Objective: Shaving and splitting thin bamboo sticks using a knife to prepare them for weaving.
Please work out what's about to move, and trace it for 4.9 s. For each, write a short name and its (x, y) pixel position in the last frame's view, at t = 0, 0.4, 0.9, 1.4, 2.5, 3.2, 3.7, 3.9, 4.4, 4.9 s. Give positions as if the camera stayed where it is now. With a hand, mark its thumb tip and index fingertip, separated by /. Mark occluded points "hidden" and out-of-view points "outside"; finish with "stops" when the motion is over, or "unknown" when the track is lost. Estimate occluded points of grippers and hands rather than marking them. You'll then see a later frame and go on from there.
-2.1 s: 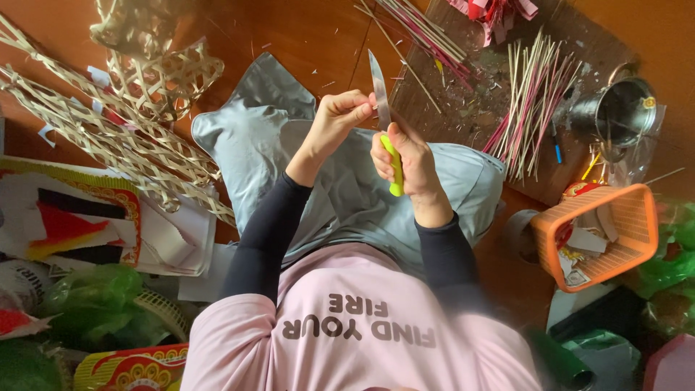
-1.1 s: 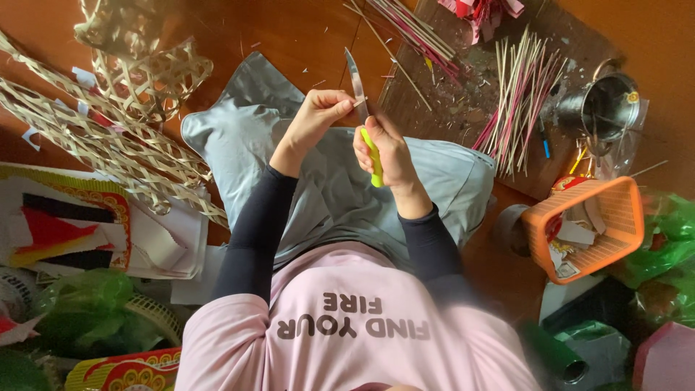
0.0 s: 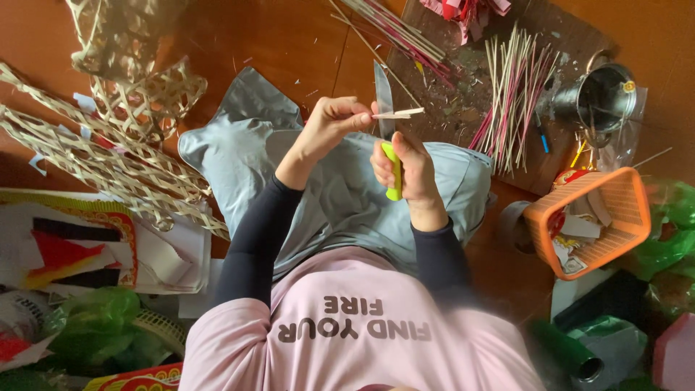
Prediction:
knife with yellow-green handle: (388, 130) (390, 134) (392, 139) (383, 143) (387, 142) (377, 142) (365, 123) (357, 116) (361, 126) (372, 128)
thin pink-dyed bamboo stick: (380, 115) (382, 118) (381, 127) (383, 132) (422, 122) (459, 111) (366, 119) (345, 127) (342, 155) (349, 157)
left hand: (369, 117)/(371, 122) (371, 124)/(373, 127) (372, 128)/(373, 133) (370, 133)/(370, 136) (361, 140)/(362, 146) (367, 142)/(363, 144) (361, 125)/(360, 102) (358, 127)/(362, 107) (312, 130)/(345, 136) (347, 160)/(351, 171)
right hand: (402, 132)/(375, 109) (404, 135)/(376, 115) (408, 138)/(378, 116) (398, 140)/(367, 122) (404, 138)/(369, 119) (391, 137)/(364, 128) (368, 126)/(364, 143) (359, 130)/(360, 119) (363, 140)/(361, 115) (367, 138)/(392, 95)

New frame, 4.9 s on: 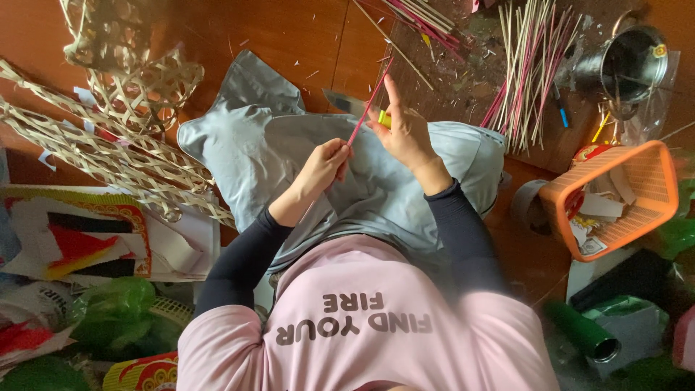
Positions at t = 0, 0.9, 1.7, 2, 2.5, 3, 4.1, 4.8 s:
knife with yellow-green handle: (371, 113) (360, 135) (323, 101) (234, 76) (431, 96) (478, 64) (366, 109) (379, 124)
thin pink-dyed bamboo stick: (349, 143) (336, 136) (299, 78) (195, 51) (412, 39) hidden hidden hidden
thin pale bamboo stick: (392, 43) (392, 43) (392, 43) (392, 43) (392, 43) (392, 43) (297, 76) (287, 104)
left hand: (346, 148)/(351, 159) (342, 142)/(346, 144) (249, 118)/(252, 110) (235, 115)/(238, 110) (298, 100)/(297, 94) (232, 95)/(232, 97) (234, 57)/(234, 57) (283, 55)/(277, 42)
right hand: (367, 124)/(391, 76) (353, 151)/(352, 152) (319, 113)/(329, 114) (233, 90)/(231, 77) (424, 101)/(427, 104) (468, 66)/(476, 59) (358, 124)/(355, 121) (370, 121)/(372, 96)

